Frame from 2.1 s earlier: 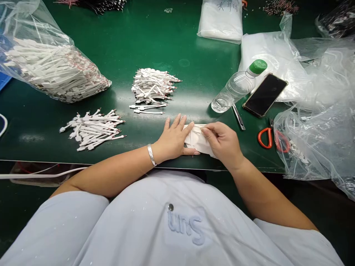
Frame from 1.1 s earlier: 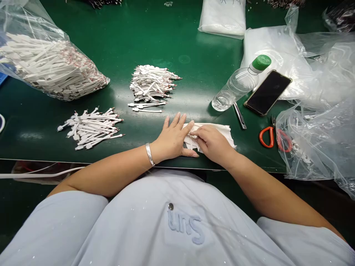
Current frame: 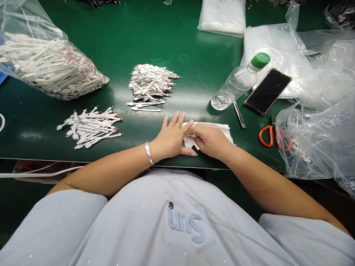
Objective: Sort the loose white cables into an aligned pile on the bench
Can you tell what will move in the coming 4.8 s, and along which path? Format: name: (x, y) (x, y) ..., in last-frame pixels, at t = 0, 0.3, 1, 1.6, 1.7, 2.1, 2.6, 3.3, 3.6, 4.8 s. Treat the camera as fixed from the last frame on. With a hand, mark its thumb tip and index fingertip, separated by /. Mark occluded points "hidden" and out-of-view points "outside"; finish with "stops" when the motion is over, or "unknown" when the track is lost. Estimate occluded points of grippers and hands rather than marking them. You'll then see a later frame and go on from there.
white wiping cloth: (216, 134) (211, 134) (207, 136) (210, 138) stops
black smartphone: (268, 91) (268, 91) (268, 91) (263, 85) (266, 85) (264, 85) (264, 90) (267, 87) (265, 89) (265, 88)
single short white cable: hidden hidden (189, 138) (185, 143) (185, 145) (183, 141) (181, 137) (180, 136) (184, 136) hidden
right hand: (195, 137)/(188, 137) (194, 143)/(189, 145) (201, 141)/(200, 138) (247, 86)/(280, 83) (246, 86)/(281, 81) (247, 85)/(280, 84) (265, 91)/(273, 90) (254, 101)/(270, 89) (259, 94)/(270, 92) (267, 92)/(269, 96)

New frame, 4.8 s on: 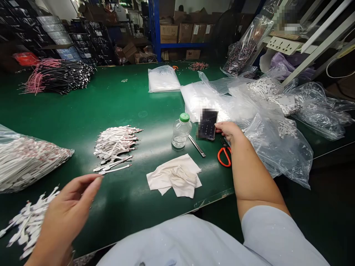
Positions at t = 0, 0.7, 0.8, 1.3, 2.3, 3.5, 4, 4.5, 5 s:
black smartphone: (207, 124) (196, 128) (165, 151) (130, 160) (135, 159) stops
left hand: (109, 178)/(108, 179) (162, 201)/(163, 161) (159, 207)/(164, 164) (141, 188)/(147, 170) (144, 189)/(150, 170) (144, 191)/(151, 172) (144, 191)/(151, 172) (144, 191)/(152, 171) (144, 191)/(153, 169)
right hand: (211, 125)/(214, 127) (202, 130)/(204, 127) (179, 147)/(181, 142) (152, 176)/(148, 147) (149, 179)/(148, 149) (155, 154)/(152, 158) stops

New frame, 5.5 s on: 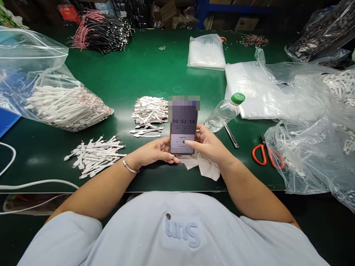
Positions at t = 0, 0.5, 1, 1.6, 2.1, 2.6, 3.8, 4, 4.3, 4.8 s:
black smartphone: (184, 128) (183, 128) (184, 128) (191, 135) (191, 136) (189, 133) (185, 131) (191, 137) (239, 129) (263, 106)
left hand: (177, 159)/(184, 143) (177, 159)/(184, 143) (177, 159)/(184, 144) (180, 166)/(189, 151) (180, 166)/(189, 152) (178, 163)/(187, 149) (176, 163)/(185, 148) (179, 171)/(191, 155) (179, 169)/(185, 162) (141, 138)/(148, 131)
right hand: (185, 142)/(187, 128) (185, 150)/(185, 127) (189, 137)/(187, 129) (204, 115)/(200, 118) (207, 112)/(200, 119) (193, 133)/(192, 118) (190, 165)/(182, 142) (193, 172)/(189, 153) (226, 170)/(224, 151) (256, 128)/(255, 121)

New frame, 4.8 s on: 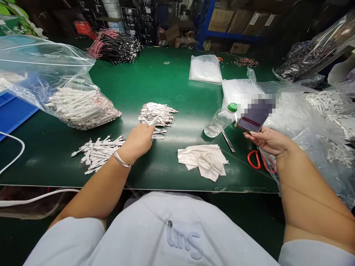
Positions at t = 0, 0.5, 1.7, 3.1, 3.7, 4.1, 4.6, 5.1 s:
black smartphone: (255, 115) (245, 119) stops
bunch of short white cables: hidden hidden (163, 131) (167, 145) (168, 142) (165, 140) (164, 139) (171, 143)
left hand: (147, 138)/(153, 132) (153, 128)/(157, 125) (158, 138)/(160, 138) (166, 143)/(167, 147) (173, 142)/(173, 137) (172, 140)/(172, 140) (172, 140)/(171, 140) (180, 143)/(182, 145)
right hand: (250, 134)/(249, 128) (246, 133)/(253, 130) (158, 126)/(153, 107) (183, 134)/(178, 129) (173, 142)/(169, 138) (177, 143)/(173, 137) (173, 150)/(173, 131) (164, 160)/(159, 150)

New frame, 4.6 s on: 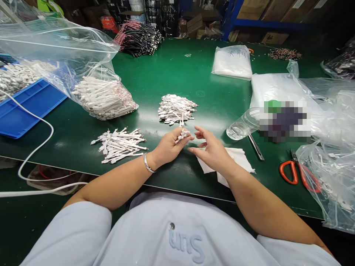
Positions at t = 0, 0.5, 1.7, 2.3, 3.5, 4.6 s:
bunch of short white cables: (183, 136) (192, 141) (185, 141) (178, 141) (180, 140) (183, 139)
left hand: (192, 137)/(190, 138) (205, 142)/(205, 145) (191, 140)/(195, 136) (184, 129)/(186, 129) (180, 127)/(187, 124) (180, 126)/(189, 119)
right hand: (190, 149)/(192, 128) (182, 159)/(176, 148) (182, 152)/(179, 152) (180, 154)/(182, 156) (187, 143)/(188, 149) (183, 147)/(184, 152)

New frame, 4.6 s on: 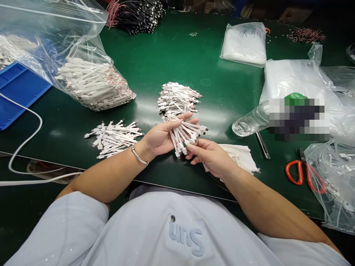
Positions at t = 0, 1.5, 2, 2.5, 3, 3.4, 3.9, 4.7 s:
bunch of short white cables: (185, 136) (185, 136) (186, 137) (185, 134) (193, 156) (193, 142) (191, 138) (189, 137)
left hand: (182, 121)/(192, 113) (184, 121)/(194, 116) (185, 123)/(195, 119) (181, 119)/(191, 116) (200, 155)/(212, 146) (199, 163)/(201, 116) (188, 118)/(193, 119) (192, 133)/(190, 129)
right hand: (185, 146)/(186, 150) (182, 147)/(182, 151) (180, 151)/(181, 150) (176, 158)/(180, 162) (203, 132)/(174, 153) (181, 161)/(178, 154) (179, 153)/(177, 153) (183, 146)/(183, 148)

